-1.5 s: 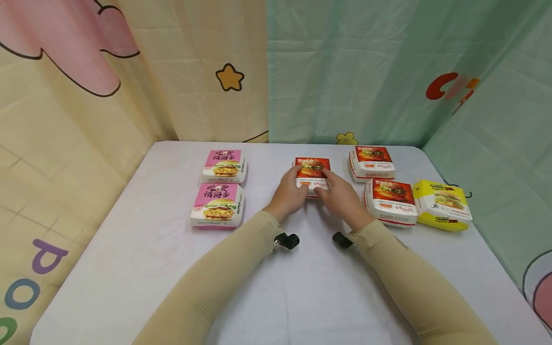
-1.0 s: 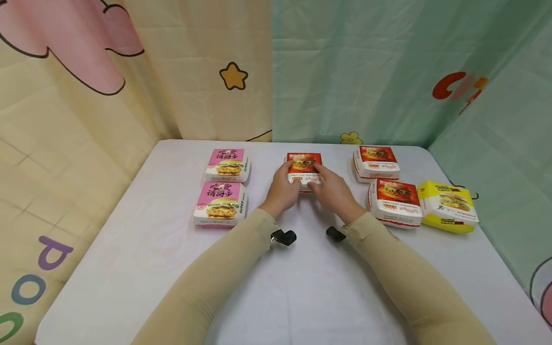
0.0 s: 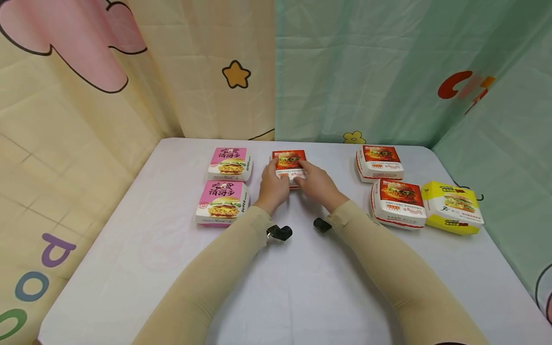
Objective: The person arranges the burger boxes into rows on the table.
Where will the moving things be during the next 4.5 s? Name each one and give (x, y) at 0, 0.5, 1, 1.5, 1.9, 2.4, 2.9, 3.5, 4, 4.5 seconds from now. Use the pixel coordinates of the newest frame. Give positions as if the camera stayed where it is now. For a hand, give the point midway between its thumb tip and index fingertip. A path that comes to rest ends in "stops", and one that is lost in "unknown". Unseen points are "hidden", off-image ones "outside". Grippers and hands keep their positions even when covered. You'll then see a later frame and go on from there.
red and white burger box: (289, 167) (285, 166) (282, 165) (279, 165) stops
left hand: (279, 166) (273, 165) (269, 164) (266, 164) stops
right hand: (295, 169) (293, 166) (289, 167) (286, 166) stops

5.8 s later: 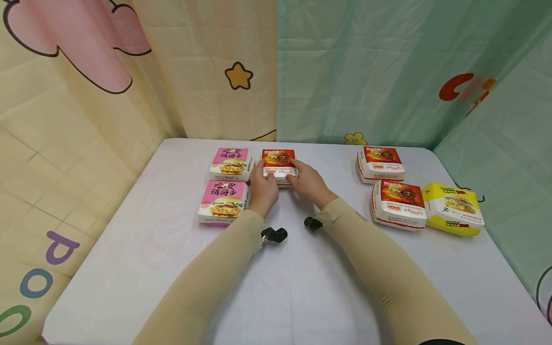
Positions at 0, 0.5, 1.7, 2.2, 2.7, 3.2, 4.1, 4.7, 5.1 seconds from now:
left hand: (265, 164) (265, 165) (268, 164) (269, 163) (268, 164) (271, 165) (284, 164) (303, 171) (319, 181)
right hand: (286, 166) (286, 167) (288, 167) (288, 167) (288, 167) (290, 166) (303, 167) (322, 173) (347, 177)

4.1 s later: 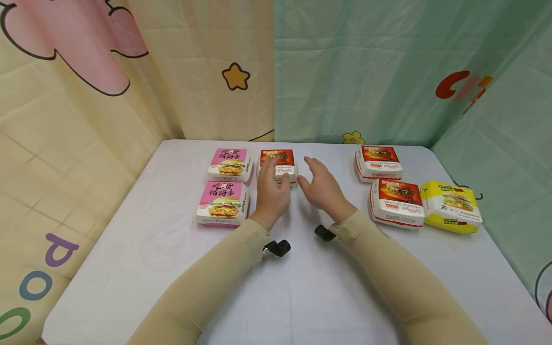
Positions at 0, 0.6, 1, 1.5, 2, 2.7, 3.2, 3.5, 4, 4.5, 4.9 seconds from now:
red and white burger box: (398, 202) (398, 202) (398, 202) (398, 202) (398, 202) (394, 201) (390, 200) (388, 200) (383, 199) (373, 200) (359, 202)
left hand: (282, 164) (300, 170) (317, 180) (333, 192) (346, 199) (367, 204) (380, 207) (378, 205) (369, 200) (358, 200) (346, 202)
right hand: (300, 167) (320, 172) (344, 176) (367, 183) (377, 187) (398, 192) (396, 195) (393, 196) (389, 198) (379, 201) (368, 203)

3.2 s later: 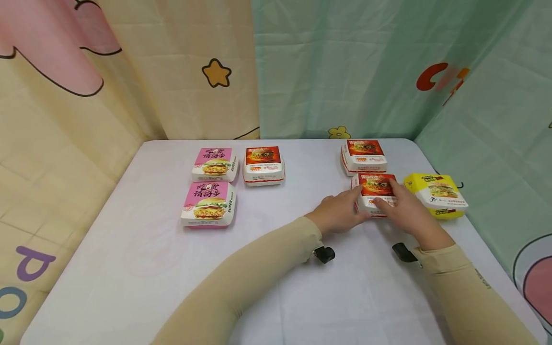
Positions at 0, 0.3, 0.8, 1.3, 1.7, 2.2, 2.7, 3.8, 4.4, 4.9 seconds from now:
red and white burger box: (376, 194) (374, 193) (369, 193) (360, 195) (346, 197) (328, 200) (313, 201) (283, 203) (275, 203) (272, 202)
left hand: (366, 201) (365, 199) (356, 194) (345, 194) (333, 197) (313, 201) (299, 203) (268, 205) (260, 203) (257, 203)
right hand: (381, 189) (379, 189) (375, 192) (366, 195) (355, 198) (339, 201) (324, 203) (295, 204) (287, 204) (283, 204)

